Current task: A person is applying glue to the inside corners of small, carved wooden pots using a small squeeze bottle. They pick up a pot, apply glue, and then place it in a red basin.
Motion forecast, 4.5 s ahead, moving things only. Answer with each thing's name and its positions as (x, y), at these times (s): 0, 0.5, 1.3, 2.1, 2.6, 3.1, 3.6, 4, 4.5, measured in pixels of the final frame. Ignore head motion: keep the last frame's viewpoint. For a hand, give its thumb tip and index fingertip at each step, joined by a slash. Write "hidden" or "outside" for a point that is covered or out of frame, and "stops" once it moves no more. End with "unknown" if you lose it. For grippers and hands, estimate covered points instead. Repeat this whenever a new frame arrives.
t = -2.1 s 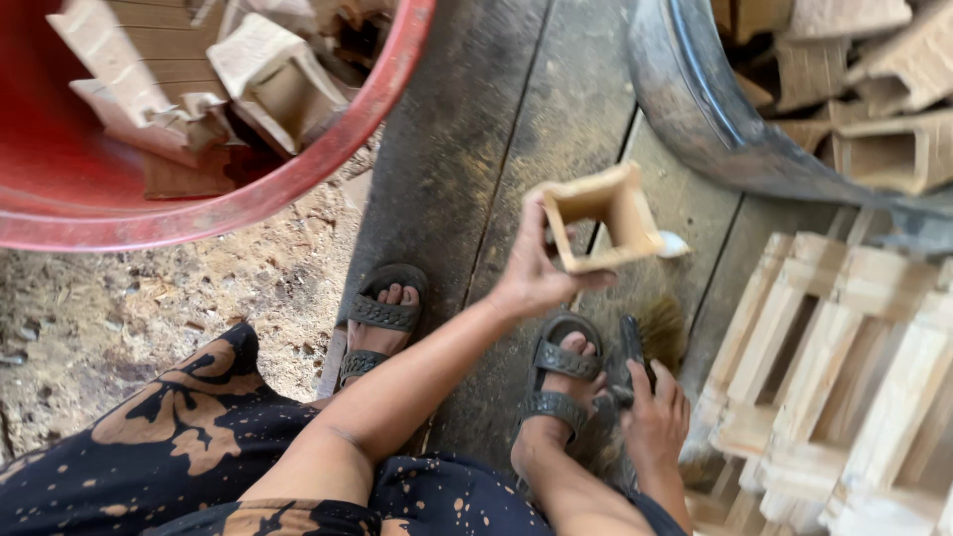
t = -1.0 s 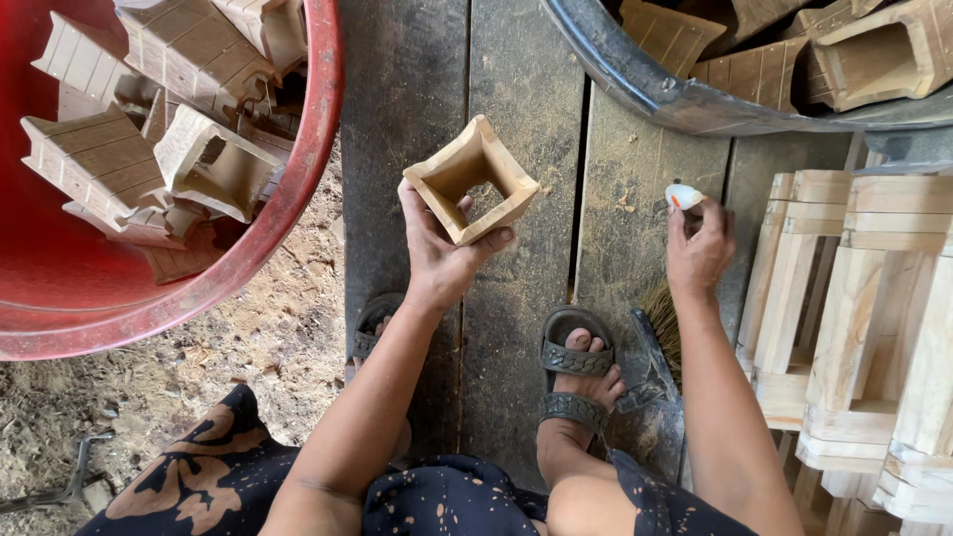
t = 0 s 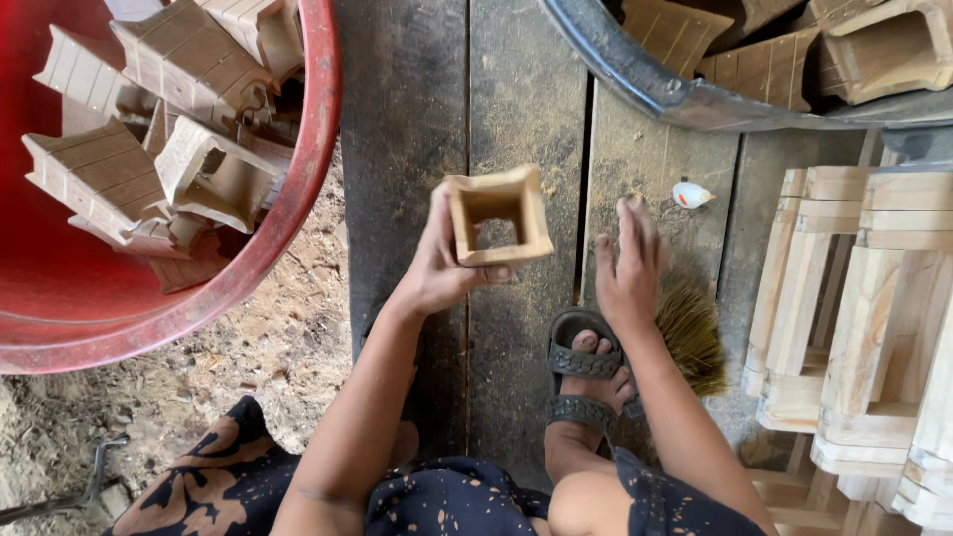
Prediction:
square carved wooden pot: (497, 216) (549, 241) (558, 249) (545, 234) (563, 240) (561, 241) (539, 224) stops
left hand: (519, 274)/(476, 174) (561, 295)/(521, 205) (563, 285)/(536, 212) (555, 265)/(523, 197) (569, 267)/(544, 203) (569, 269)/(543, 206) (544, 257)/(507, 189) stops
right hand: (603, 237)/(616, 201) (557, 299)/(575, 251) (629, 216)/(656, 198) (627, 260)/(626, 263) (624, 255)/(629, 256) (617, 259)/(641, 236) (635, 264)/(623, 251) (633, 220)/(649, 200) (633, 242)/(630, 250)

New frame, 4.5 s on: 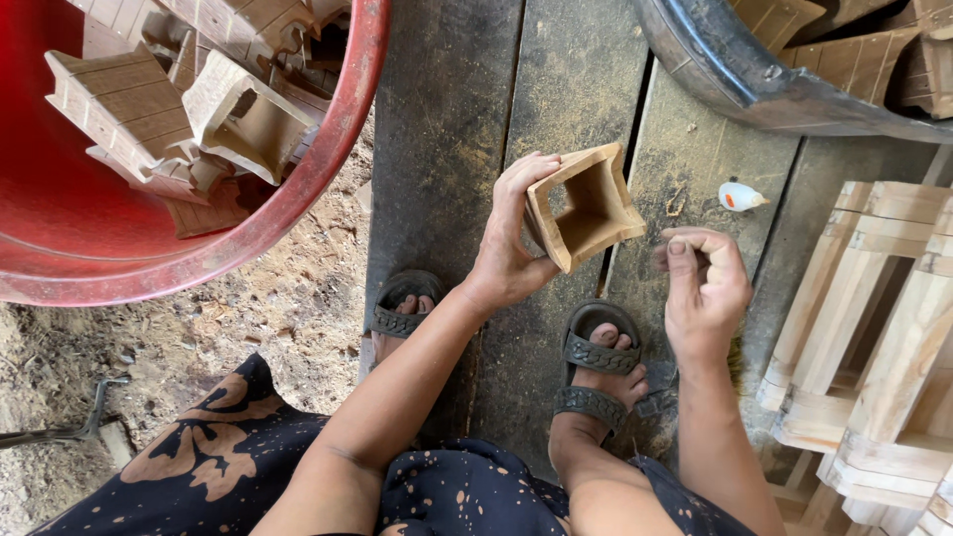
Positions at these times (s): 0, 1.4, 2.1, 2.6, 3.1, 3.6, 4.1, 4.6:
square carved wooden pot: (582, 205) (601, 221) stops
small white glue bottle: (740, 197) (740, 197) (682, 282) (673, 282) (667, 282) stops
left hand: (590, 247)/(554, 168) (600, 262)/(577, 182) (581, 261)/(575, 172) (579, 262)/(575, 172) (577, 261)/(575, 173) (577, 262)/(577, 174) stops
right hand: (681, 236)/(674, 244) (704, 208)/(778, 194) (672, 285)/(697, 268) (670, 284)/(683, 272) (674, 284)/(678, 274) stops

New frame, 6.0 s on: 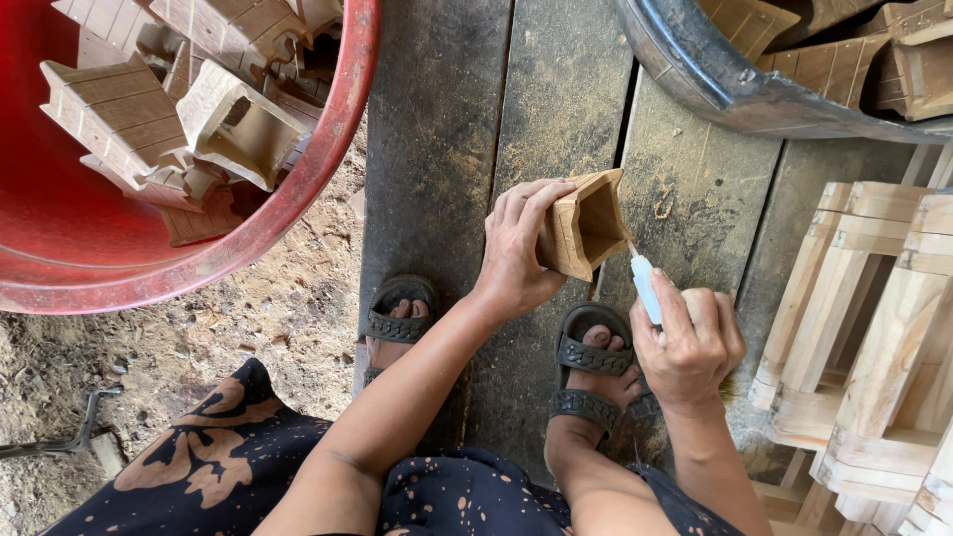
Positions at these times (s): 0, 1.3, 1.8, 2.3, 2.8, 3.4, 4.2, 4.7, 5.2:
square carved wooden pot: (582, 225) (583, 228) (576, 230) (562, 226) (547, 208) (520, 232) (308, 83) outside (113, 72)
small white glue bottle: (645, 286) (653, 286) (732, 250) (718, 242) stops
black-handled straw brush: hidden hidden (676, 352) (676, 352) (678, 348) (619, 273) (635, 288) (618, 315) (623, 320)
left hand: (557, 270)/(571, 183) (560, 271)/(572, 186) (565, 266)/(550, 194) (561, 280)/(530, 193) (540, 274)/(514, 180) (483, 231)/(522, 215) (177, 123)/(270, 58) outside outside
right hand: (662, 288)/(656, 277) (666, 288)/(665, 278) (717, 250)/(751, 246) (728, 310)/(731, 291) (673, 422)/(657, 377) (663, 286)/(671, 266) (676, 291)/(688, 283) (656, 312)/(665, 304) (656, 331)/(663, 320)

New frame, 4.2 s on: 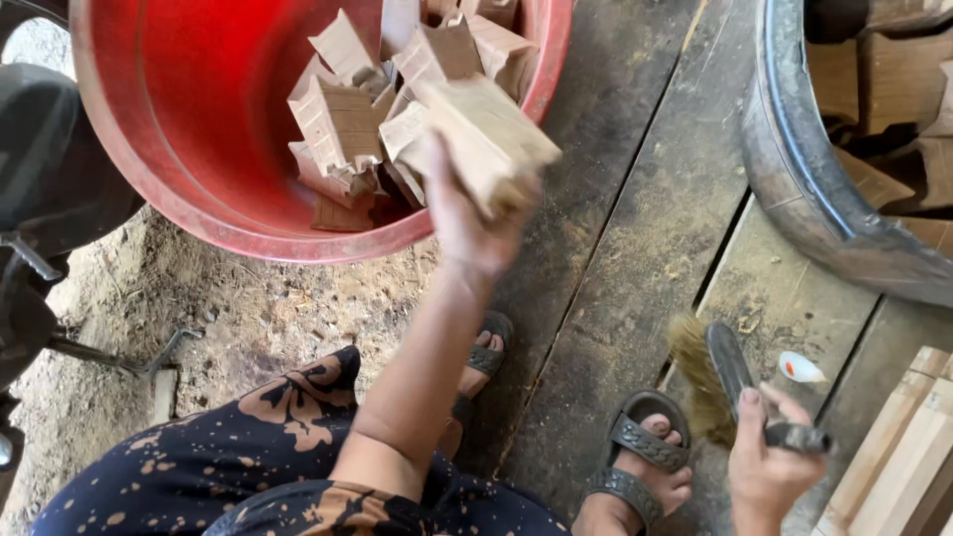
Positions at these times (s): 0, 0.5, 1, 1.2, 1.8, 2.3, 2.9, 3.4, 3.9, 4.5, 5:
square carved wooden pot: (484, 137) (322, 33) (334, 94) stops
black-handled straw brush: (719, 375) (693, 399) (695, 407) (694, 405) (712, 437) (742, 436) (722, 327) (743, 332) (729, 368) (766, 336) (706, 301)
square carved wooden pot: hidden outside outside outside outside (851, 197) (642, 308) (626, 272) (617, 269) (630, 265) (659, 255)
left hand: (431, 137)/(489, 112) (321, 24)/(279, 64) outside (945, 122)/outside (945, 142)/outside outside (654, 352)/(654, 254) (623, 313)/(601, 229) (561, 244)/(549, 261) (615, 271)/(605, 262) (647, 272)/(637, 258)
right hand: (755, 393)/(767, 390) (728, 410)/(736, 407) (723, 430)/(731, 423) (717, 428)/(721, 421) (736, 463)/(737, 460) (777, 473)/(768, 458) (733, 362)/(747, 349) (757, 358)/(766, 352) (760, 384)/(764, 386) (787, 358)/(802, 360) (736, 344)/(745, 343)

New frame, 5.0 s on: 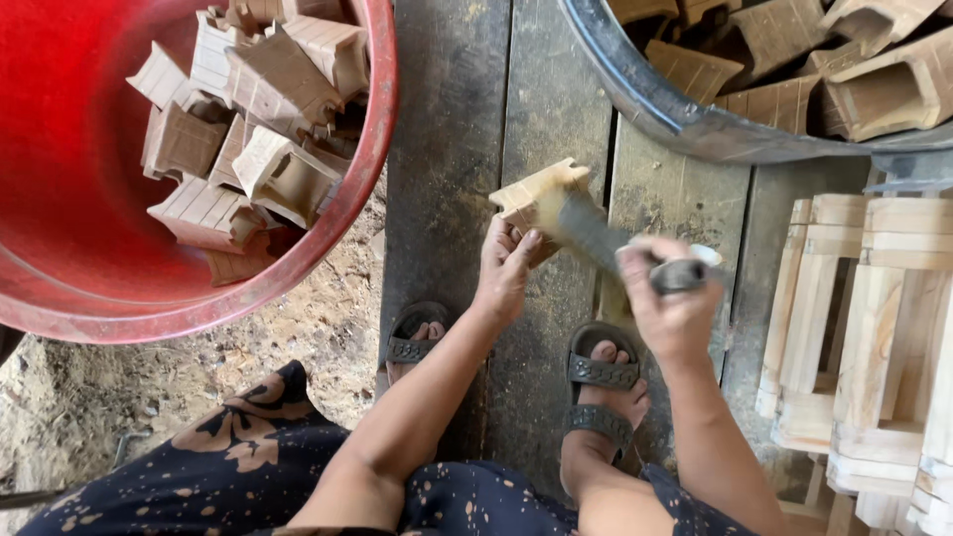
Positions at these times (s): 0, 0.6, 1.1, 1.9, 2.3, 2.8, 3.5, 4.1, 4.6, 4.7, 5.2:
black-handled straw brush: (585, 231) (675, 266) (647, 250) (606, 288) (643, 267) (688, 259) (628, 264) (632, 242) (718, 233) (594, 246) (597, 247)
square carved wooden pot: (539, 201) (516, 241) (521, 270) (526, 212) (531, 257) (512, 255) (526, 243) (546, 232) (522, 224) (519, 246) (525, 247)
left hand: (534, 221)/(522, 211) (439, 211)/(475, 235) (468, 216)/(501, 242) (473, 210)/(496, 224) (472, 190)/(504, 228) (453, 190)/(478, 235) (475, 177)/(494, 222) (546, 236)/(532, 174) (485, 219)/(524, 182) (481, 212)/(532, 203) (504, 218)/(535, 180)
right hand: (629, 259)/(638, 256) (727, 305)/(743, 286) (665, 272)/(681, 266) (657, 256)/(669, 259) (717, 314)/(711, 299) (752, 275)/(749, 272) (669, 259)/(671, 261) (687, 289)/(689, 257) (782, 293)/(790, 277) (647, 269)/(635, 259) (692, 276)/(702, 271)

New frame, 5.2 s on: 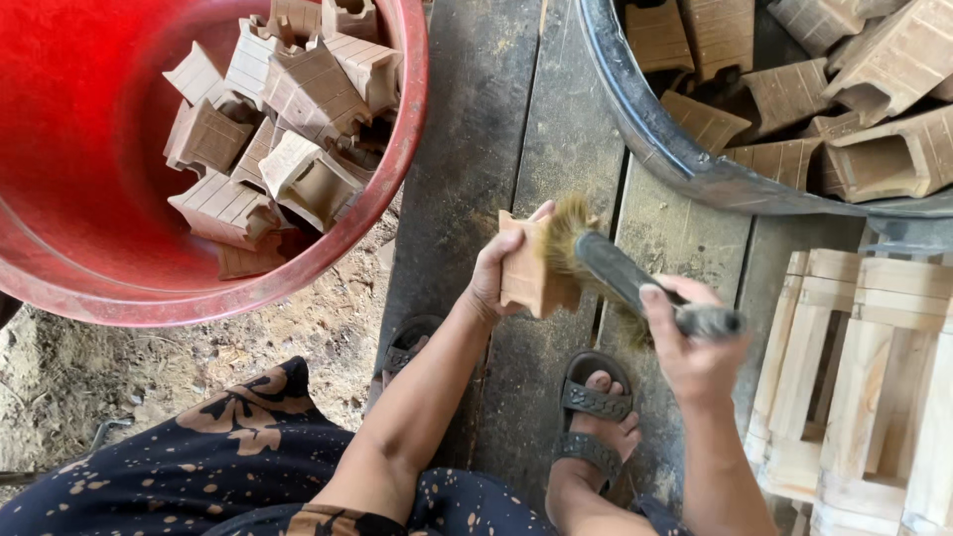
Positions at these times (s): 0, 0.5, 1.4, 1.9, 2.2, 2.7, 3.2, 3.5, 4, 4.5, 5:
black-handled straw brush: (608, 271) (623, 287) (680, 273) (618, 291) (712, 265) (669, 268) (625, 288) (658, 275) (616, 266) (585, 277) (729, 268)
square carved wooden pot: (536, 265) (542, 247) (528, 245) (544, 243) (524, 241) (537, 259) (554, 247) (537, 234) (538, 252) (537, 221) (576, 243)
left hand: (520, 235)/(551, 202) (509, 217)/(544, 214) (502, 229)/(529, 211) (516, 222)/(530, 202) (491, 228)/(520, 204) (509, 239)/(538, 228) (521, 217)/(538, 210) (526, 230)/(539, 214) (515, 241)/(553, 215) (509, 207)/(553, 219) (576, 285)/(550, 211)
right hand: (698, 307)/(708, 304) (652, 299)/(657, 300) (719, 304)/(727, 295) (637, 308)/(643, 298) (764, 320)/(776, 305) (690, 286)/(699, 287) (652, 302)/(659, 295) (706, 307)/(710, 287) (665, 286)/(669, 274) (693, 310)/(703, 306) (795, 321)/(800, 309)

